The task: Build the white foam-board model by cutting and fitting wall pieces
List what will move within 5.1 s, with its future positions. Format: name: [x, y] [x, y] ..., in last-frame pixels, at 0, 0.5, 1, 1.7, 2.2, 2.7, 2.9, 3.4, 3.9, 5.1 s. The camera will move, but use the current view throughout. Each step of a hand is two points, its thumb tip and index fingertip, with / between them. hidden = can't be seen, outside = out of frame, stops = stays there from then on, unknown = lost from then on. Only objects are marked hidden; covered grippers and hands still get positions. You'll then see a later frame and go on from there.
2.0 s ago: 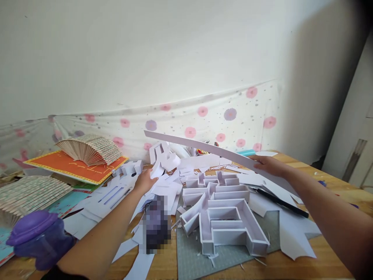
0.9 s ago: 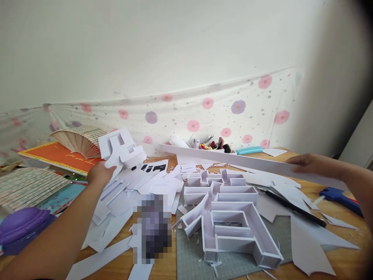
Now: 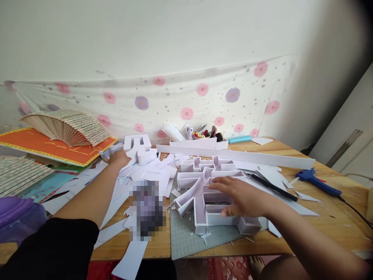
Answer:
small white foam-board model: [139, 149] [131, 146] stops
large white foam-board model with walled compartments: [213, 193] [212, 190] [223, 181] [213, 181] [206, 175] [166, 139] [165, 140] [164, 144] [161, 144] [160, 146]
bunch of small white foam trimmings: hidden hidden [200, 240] [200, 240] [200, 240] [200, 240] [201, 185] stops
left hand: [132, 156]/[126, 154] [135, 170]/[135, 166] [118, 200]/[112, 189] [174, 168]/[179, 173] [176, 181]/[171, 171] [137, 152]/[134, 142] [136, 156]/[135, 150] [136, 162]/[139, 154] [135, 162]/[136, 156] [137, 163]/[137, 157]
right hand: [223, 215]/[209, 188] [220, 220]/[218, 211] [233, 199]/[230, 193] [226, 198]/[224, 192] [267, 160]/[265, 156] [175, 265]/[166, 225] [184, 219]/[183, 195] [161, 236]/[156, 224] [170, 216]/[165, 210] [158, 212]/[163, 204]

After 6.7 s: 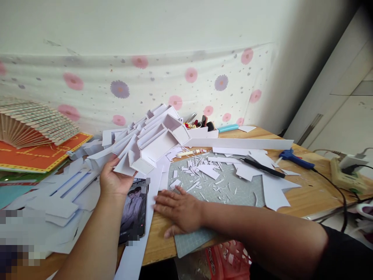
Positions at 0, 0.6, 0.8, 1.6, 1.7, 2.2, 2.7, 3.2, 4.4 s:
large white foam-board model with walled compartments: [145, 140] [145, 138] [145, 137] [156, 139] [164, 139] [178, 144] [206, 186] [218, 200] [218, 202]
bunch of small white foam trimmings: [201, 173] [204, 167] [206, 165] [215, 180] [217, 183] [234, 167] stops
left hand: [122, 158]/[119, 151] [118, 157]/[116, 152] [116, 158]/[115, 152] [120, 156]/[123, 148] [120, 155]/[122, 148] [120, 159]/[125, 148] [159, 202]/[149, 179] [184, 211]/[169, 190] [200, 190]/[201, 180]
right hand: [161, 240]/[152, 208] [176, 187]/[173, 176] [179, 181]/[176, 172] [209, 170]/[202, 168] [215, 170]/[208, 169] [210, 174]/[209, 167] [228, 151]/[225, 150] [220, 157]/[215, 154] [206, 170]/[202, 168]

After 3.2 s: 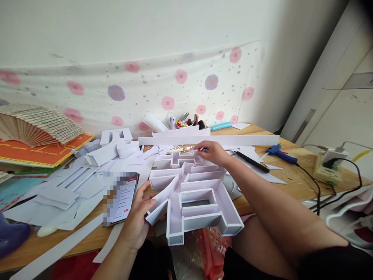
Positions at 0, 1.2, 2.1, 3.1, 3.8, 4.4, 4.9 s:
large white foam-board model with walled compartments: [192, 190] [193, 192] [192, 190] [180, 172] [133, 144] [157, 168] [168, 174]
bunch of small white foam trimmings: [215, 162] [215, 162] [215, 162] [215, 162] [215, 162] [210, 155] [219, 161]
left hand: [158, 197]/[151, 182] [177, 181]/[180, 173] [199, 178]/[197, 176] [186, 156]/[183, 159] [148, 119]/[143, 117] [165, 143]/[163, 148] unknown
right hand: [198, 152]/[195, 150] [184, 164]/[182, 163] [209, 176]/[210, 175] [227, 143]/[225, 141] [174, 185]/[174, 168] [186, 165]/[187, 156] [199, 183]/[195, 174]

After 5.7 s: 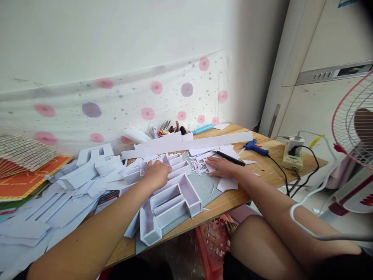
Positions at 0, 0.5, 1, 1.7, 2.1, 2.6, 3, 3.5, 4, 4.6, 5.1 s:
large white foam-board model with walled compartments: [162, 191] [144, 198] stops
white foam-board offcut: [212, 167] [212, 165] [192, 163] [150, 184] [138, 209] [147, 223] [157, 220] [159, 248] [182, 170] [176, 173] [161, 202]
small snapped-off foam-board piece: hidden hidden hidden hidden hidden hidden hidden hidden [141, 212] [157, 179] hidden
left hand: [167, 177]/[169, 177] [155, 243]/[163, 243] outside [134, 245]/[130, 226] [142, 187]/[148, 185] [145, 196]/[158, 203] [171, 217]/[170, 221] [171, 246]/[173, 255] [149, 202]/[156, 205] [164, 184]/[163, 177] [166, 182]/[166, 195]
right hand: [211, 175]/[206, 162] [212, 175]/[209, 167] [196, 160]/[194, 156] [163, 176]/[163, 174] [142, 202]/[155, 203] [142, 202]/[157, 216] [151, 189]/[165, 197] [145, 206]/[162, 216] [184, 150]/[186, 159] [178, 168]/[182, 168] [153, 217]/[164, 213]

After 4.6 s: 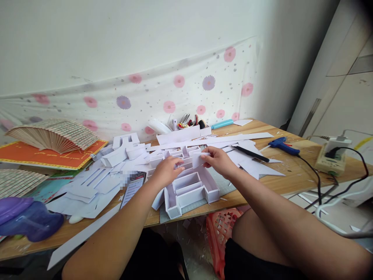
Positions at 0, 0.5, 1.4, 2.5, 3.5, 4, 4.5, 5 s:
white foam-board offcut: [199, 159] [189, 179] [182, 211] [203, 158] hidden hidden hidden hidden
left hand: [185, 169]/[185, 164] [190, 165]/[189, 178] [180, 197]/[187, 208] unknown
right hand: [200, 156]/[202, 157] [181, 191]/[188, 191] [181, 239]/[167, 185] [202, 157]/[200, 156] [211, 171]/[212, 153] [206, 163]/[207, 161] [212, 154]/[211, 156] [199, 166]/[200, 169]

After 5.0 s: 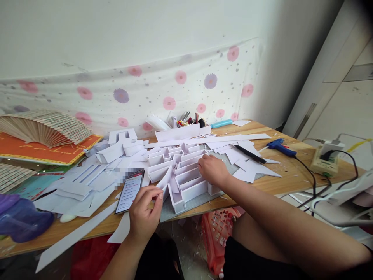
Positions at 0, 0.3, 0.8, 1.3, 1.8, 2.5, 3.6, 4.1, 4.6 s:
large white foam-board model with walled compartments: [184, 173] [184, 173] [184, 173] [184, 173] [184, 173] [184, 173] [184, 173] [184, 170] [184, 156]
left hand: [160, 195]/[164, 195] [158, 196]/[162, 195] [162, 197]/[167, 195] [187, 171]/[189, 167] [190, 167]/[187, 172] [216, 177]/[219, 174] [210, 189]/[209, 190] [206, 183]/[208, 184] [193, 148]/[193, 150]
right hand: [200, 165]/[201, 167] [195, 165]/[200, 166] [207, 159]/[201, 159] [225, 182]/[222, 179] [227, 181]/[225, 179] [226, 173]/[225, 175] [218, 169]/[215, 160] [211, 177]/[208, 163] [199, 176]/[203, 158]

